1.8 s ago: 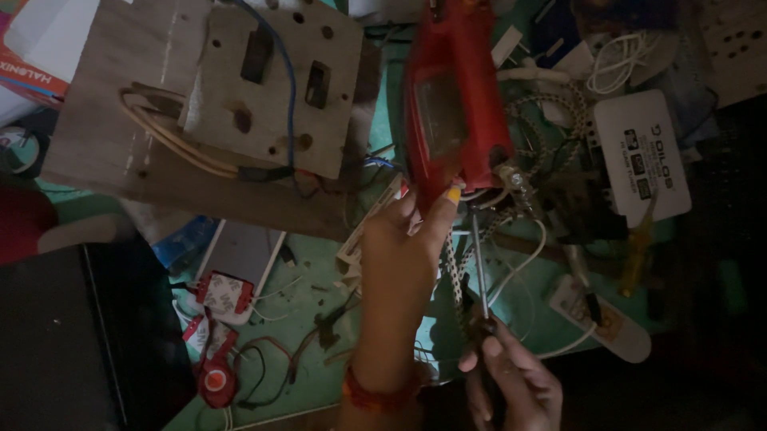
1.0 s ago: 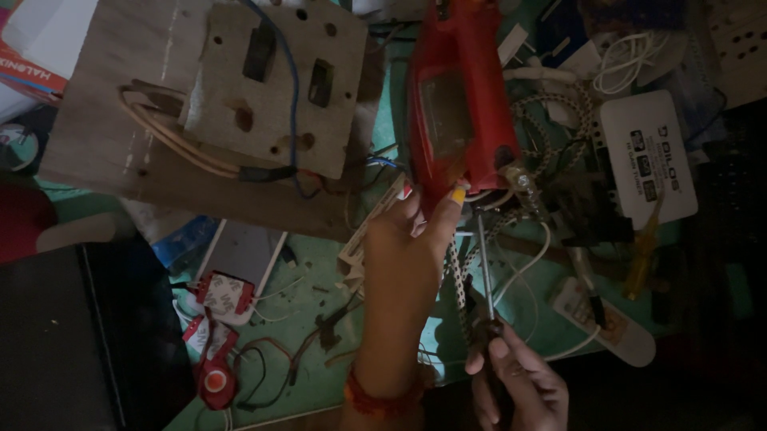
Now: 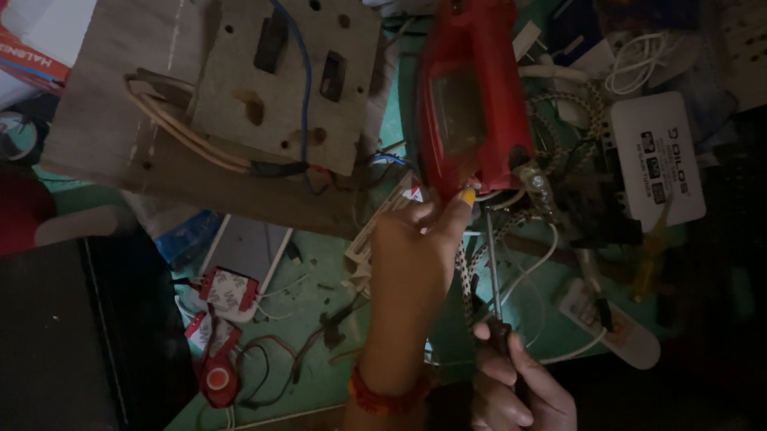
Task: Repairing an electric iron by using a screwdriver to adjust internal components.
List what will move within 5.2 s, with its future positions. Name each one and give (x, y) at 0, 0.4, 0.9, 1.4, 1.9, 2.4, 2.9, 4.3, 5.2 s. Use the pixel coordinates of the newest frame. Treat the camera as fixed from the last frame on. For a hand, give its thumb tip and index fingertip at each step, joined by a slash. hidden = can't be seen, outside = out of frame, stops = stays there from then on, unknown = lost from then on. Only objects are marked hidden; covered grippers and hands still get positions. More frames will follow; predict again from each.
left hand: (462, 202)/(466, 219) (462, 205)/(460, 235) (461, 206)/(467, 206) (461, 201)/(474, 211) (468, 206)/(475, 202) (472, 193)/(410, 179) (469, 195)/(423, 150) (468, 198)/(459, 176) (468, 200)/(455, 174)
right hand: (520, 341)/(481, 330) (514, 338)/(479, 330) (505, 338)/(481, 332) (508, 333)/(479, 333) (511, 326)/(485, 326) (531, 327)/(503, 339) (529, 321)/(519, 336) (477, 328)/(503, 353) (481, 326)/(484, 343)

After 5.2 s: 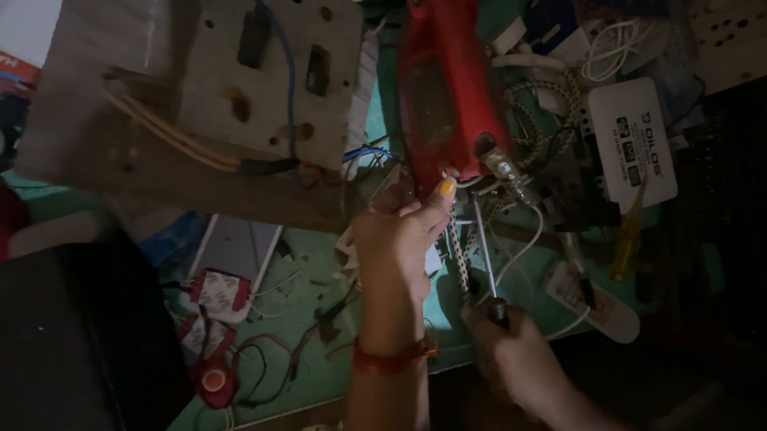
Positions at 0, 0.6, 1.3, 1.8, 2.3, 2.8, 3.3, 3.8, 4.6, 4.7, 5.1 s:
screwdriver with dark red handle: (494, 296) (493, 297) (474, 296) (471, 292) (473, 292) (470, 292) (477, 293) (477, 290) (479, 286) (489, 283) (485, 282)
left hand: (447, 189)/(434, 164) (448, 181)/(430, 151) (448, 179)/(430, 158) (446, 180)/(416, 164) (445, 180)/(428, 162) (441, 177)/(422, 160) (439, 179)/(417, 163) (441, 174)/(429, 154) (442, 177)/(423, 158) (443, 173)/(430, 155) (441, 173)/(431, 153)
right hand: (466, 311)/(470, 328) (466, 308)/(469, 332) (483, 295)/(459, 330) (480, 294)/(455, 326) (483, 300)/(458, 326) (479, 301)/(456, 326) (488, 301)/(463, 323) (491, 298)/(468, 325) (500, 291)/(466, 295) (507, 294)/(483, 292) (510, 297)/(479, 288)

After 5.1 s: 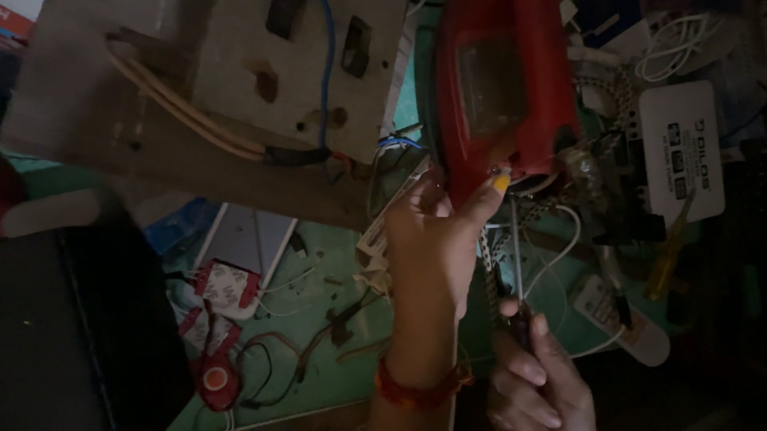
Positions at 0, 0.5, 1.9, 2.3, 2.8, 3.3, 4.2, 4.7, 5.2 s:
screwdriver with dark red handle: (521, 304) (516, 302) (513, 307) (521, 306) (513, 306) (516, 305) (529, 321) (563, 347) (588, 342)
red electric iron: (505, 83) (501, 84) (505, 83) (506, 83) (505, 79) (507, 80) (505, 80) (537, 74) (597, 62)
left hand: (494, 184)/(480, 158) (489, 187)/(485, 175) (496, 183)/(476, 160) (497, 181)/(480, 158) (494, 183)/(487, 163) (493, 184)/(486, 167) (496, 178)/(472, 154) (508, 185)/(493, 155) (483, 178)/(465, 159)
right hand: (548, 323)/(515, 311) (530, 313)/(496, 310) (517, 318)/(498, 296) (540, 326)/(503, 297) (517, 328)/(504, 309) (517, 327)/(505, 321) (529, 350)/(542, 322) (553, 374)/(565, 353) outside

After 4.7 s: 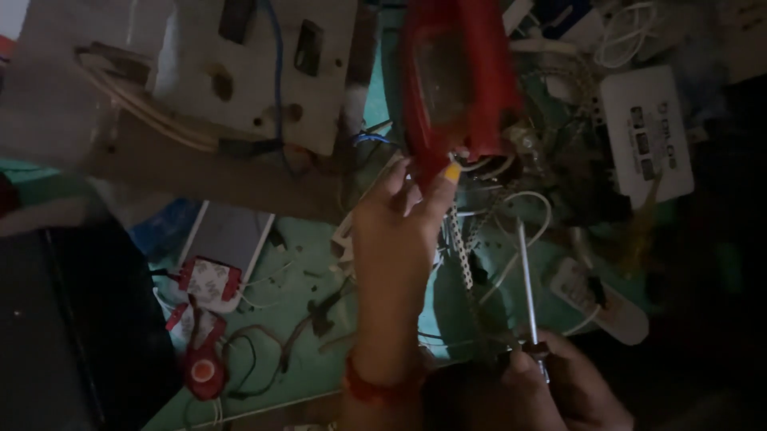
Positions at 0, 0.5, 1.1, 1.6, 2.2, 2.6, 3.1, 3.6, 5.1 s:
screwdriver with dark red handle: (533, 328) (545, 318) (569, 296) (548, 286) (547, 294) (540, 298) (533, 299) (518, 300) (495, 305)
red electric iron: (459, 72) (493, 57) stops
left hand: (449, 174)/(440, 148) (419, 168)/(408, 153) (616, 291)/(623, 226) (581, 268)/(597, 212) (581, 255)/(593, 193) (562, 252)/(565, 187) (560, 245)/(550, 172) (536, 241)/(528, 171) (425, 183)/(405, 156)
right hand: (524, 354)/(536, 334) outside/(735, 412) (521, 316)/(532, 281) (510, 308)/(512, 264) (516, 315)/(507, 267) (509, 324)/(498, 273) (516, 335)/(492, 280) (500, 339)/(470, 287) (497, 310)/(481, 277)

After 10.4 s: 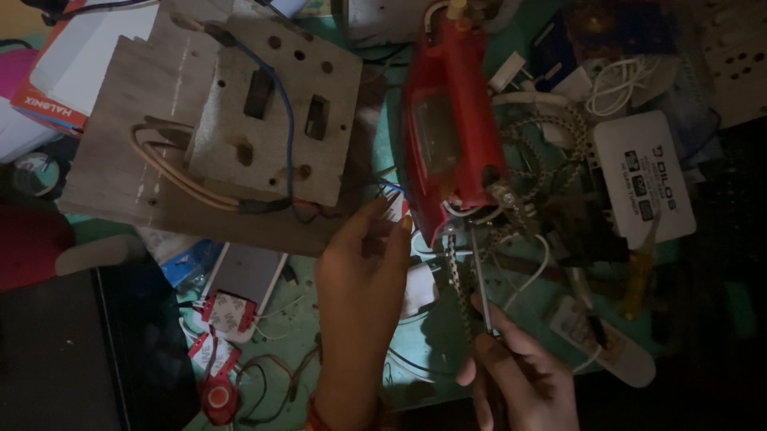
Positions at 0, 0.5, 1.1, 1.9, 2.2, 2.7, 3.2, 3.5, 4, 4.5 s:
screwdriver with dark red handle: (489, 328) (489, 326) (482, 328) (465, 329) (467, 325) (468, 330) (484, 326) (483, 328) (470, 331) (493, 327)
left hand: (403, 222)/(389, 199) (410, 225)/(393, 200) (477, 260)/(471, 289) (468, 259)/(462, 280) (473, 253)/(462, 278) (480, 248)/(473, 280) (488, 253)/(472, 282) (481, 253)/(474, 281) (476, 255)/(471, 280) (483, 247)/(488, 275)
right hand: (489, 337)/(482, 307) (502, 326)/(469, 327) (495, 319)/(475, 342) (466, 363)/(439, 347) unknown

